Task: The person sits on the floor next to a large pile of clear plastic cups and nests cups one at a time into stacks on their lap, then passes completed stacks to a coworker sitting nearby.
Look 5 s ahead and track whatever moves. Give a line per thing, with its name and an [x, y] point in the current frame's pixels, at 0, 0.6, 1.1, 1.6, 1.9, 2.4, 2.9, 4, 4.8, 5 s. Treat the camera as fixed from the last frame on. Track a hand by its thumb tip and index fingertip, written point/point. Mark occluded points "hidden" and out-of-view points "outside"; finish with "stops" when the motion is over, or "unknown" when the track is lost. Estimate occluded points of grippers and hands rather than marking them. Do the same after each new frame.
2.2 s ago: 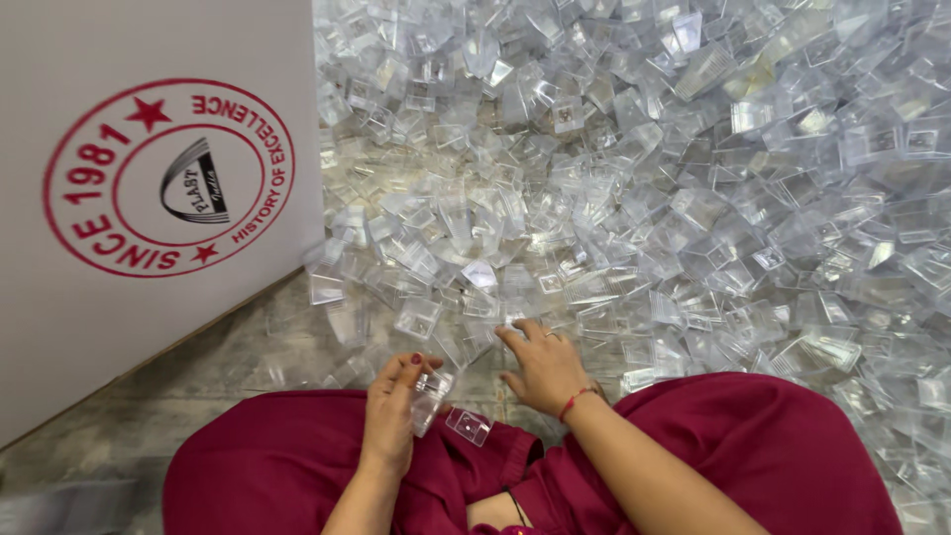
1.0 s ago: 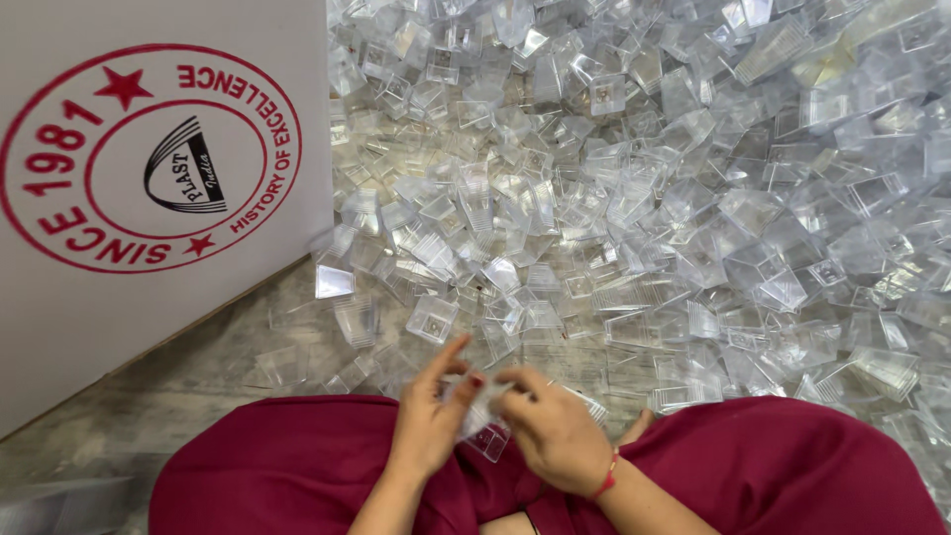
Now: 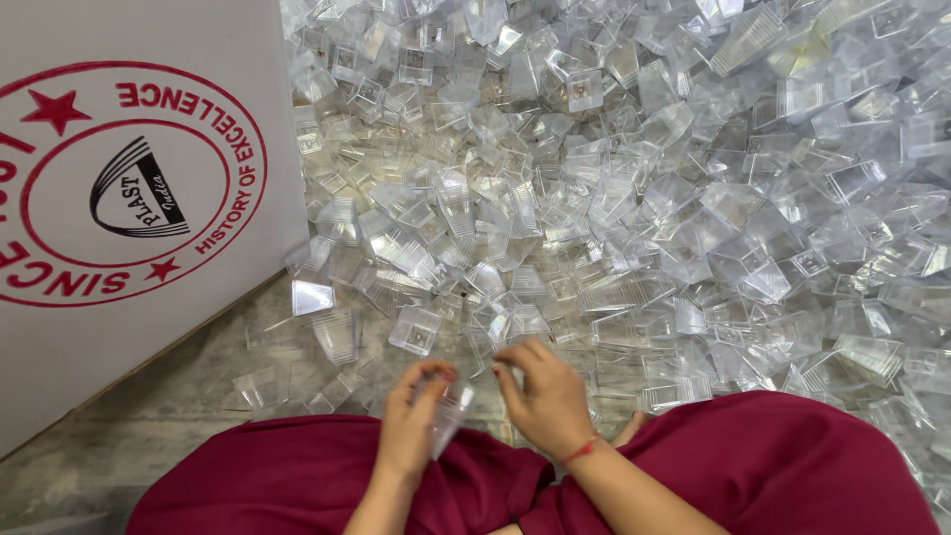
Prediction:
stack of clear plastic cups: [449, 416] [471, 402] [461, 397] [471, 415] [455, 417] [437, 403] [473, 400] [478, 408] [468, 377] [471, 389]
clear plastic cup: hidden hidden [552, 340] [500, 387] hidden hidden hidden hidden hidden hidden
clear plastic cup: hidden hidden hidden hidden hidden hidden hidden [524, 326] [503, 335] [498, 375]
left hand: [445, 379]/[457, 372] [493, 404]/[479, 349] [488, 407]/[473, 343] [481, 408]/[481, 363] [422, 367]/[467, 365] [395, 349]/[459, 354] [482, 392]/[468, 337] [487, 380]/[479, 341] [489, 390]/[468, 331] [493, 403]/[475, 338]
right hand: [499, 381]/[491, 371] [542, 360]/[531, 362] [582, 363]/[570, 355] [511, 415]/[504, 399] [529, 358]/[536, 323] [556, 325]/[564, 293] [557, 338]/[550, 324] [541, 342]/[533, 344] [535, 357]/[535, 316] [523, 394]/[516, 349]

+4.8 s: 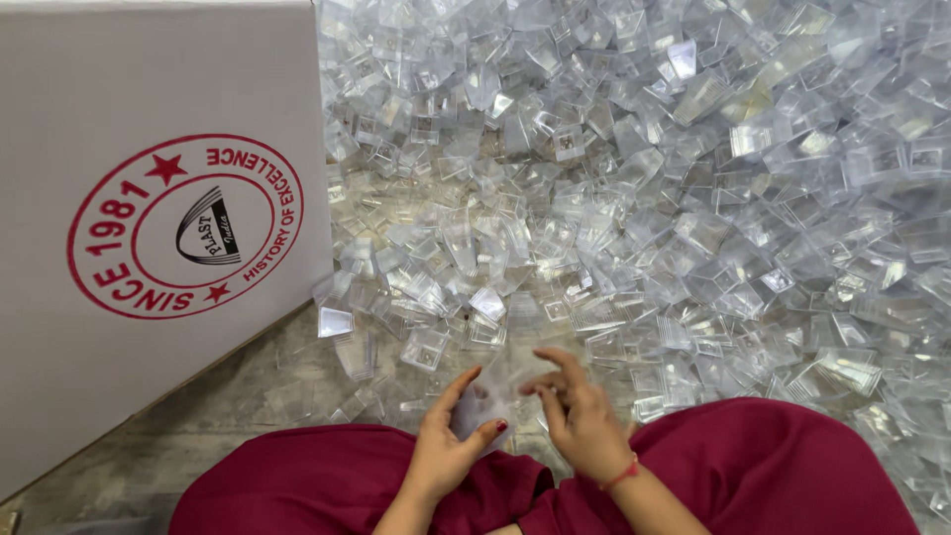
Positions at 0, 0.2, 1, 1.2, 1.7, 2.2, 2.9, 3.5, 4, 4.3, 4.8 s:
stack of clear plastic cups: [478, 410] [482, 421] outside stops
stack of clear plastic cups: hidden hidden hidden hidden hidden [398, 418] [423, 473] [451, 433] [475, 450] [475, 450] [461, 448]
clear plastic cup: [513, 373] [509, 411] hidden hidden hidden hidden hidden hidden hidden hidden hidden
clear plastic cup: hidden hidden [554, 360] [551, 366] [534, 377] [510, 382] [452, 442] hidden hidden hidden hidden
clear plastic cup: hidden hidden hidden hidden hidden hidden hidden [549, 370] [542, 420] [497, 439] [510, 421]
left hand: [501, 428]/[480, 371] [505, 440]/[486, 376] outside outside [264, 474]/[181, 402] [419, 451]/[361, 354] [418, 440]/[429, 409] [428, 408]/[460, 364] [500, 454]/[490, 402] [502, 467]/[489, 410] [494, 459]/[482, 407]
right hand: [544, 394]/[542, 354] [533, 429]/[525, 384] [581, 369]/[576, 362] [580, 373]/[576, 364] [561, 386]/[557, 380] [525, 381]/[520, 373] [471, 443]/[462, 432] [571, 386]/[576, 378] [572, 429]/[561, 426] [533, 461]/[521, 452] [546, 442]/[532, 429]

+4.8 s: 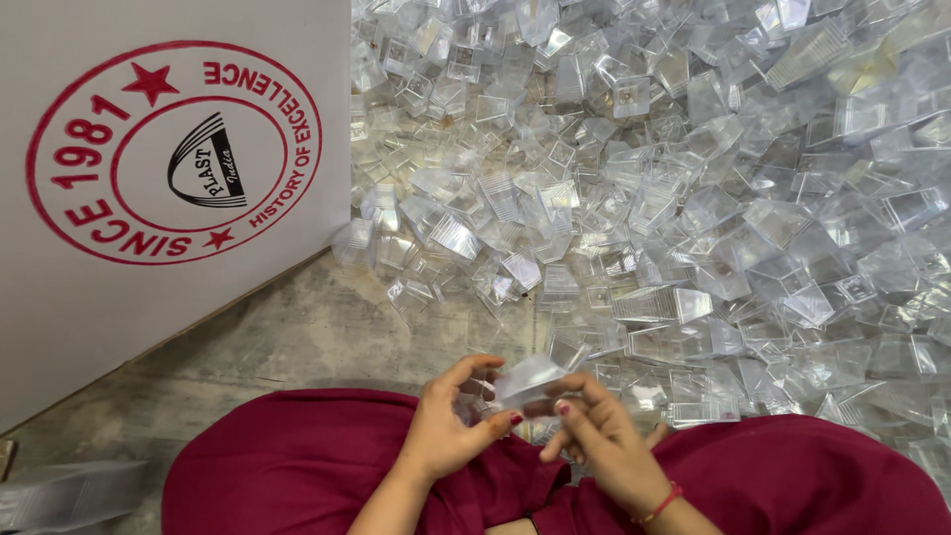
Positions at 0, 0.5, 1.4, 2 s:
clear plastic cup: [529, 382] [530, 386] [519, 401] hidden
left hand: [512, 419]/[503, 366] [517, 424]/[508, 365] [518, 425]/[508, 366] [484, 379]/[496, 370]
right hand: [565, 407]/[551, 393] [564, 413]/[548, 398] [553, 427]/[540, 410] [576, 365]/[557, 355]

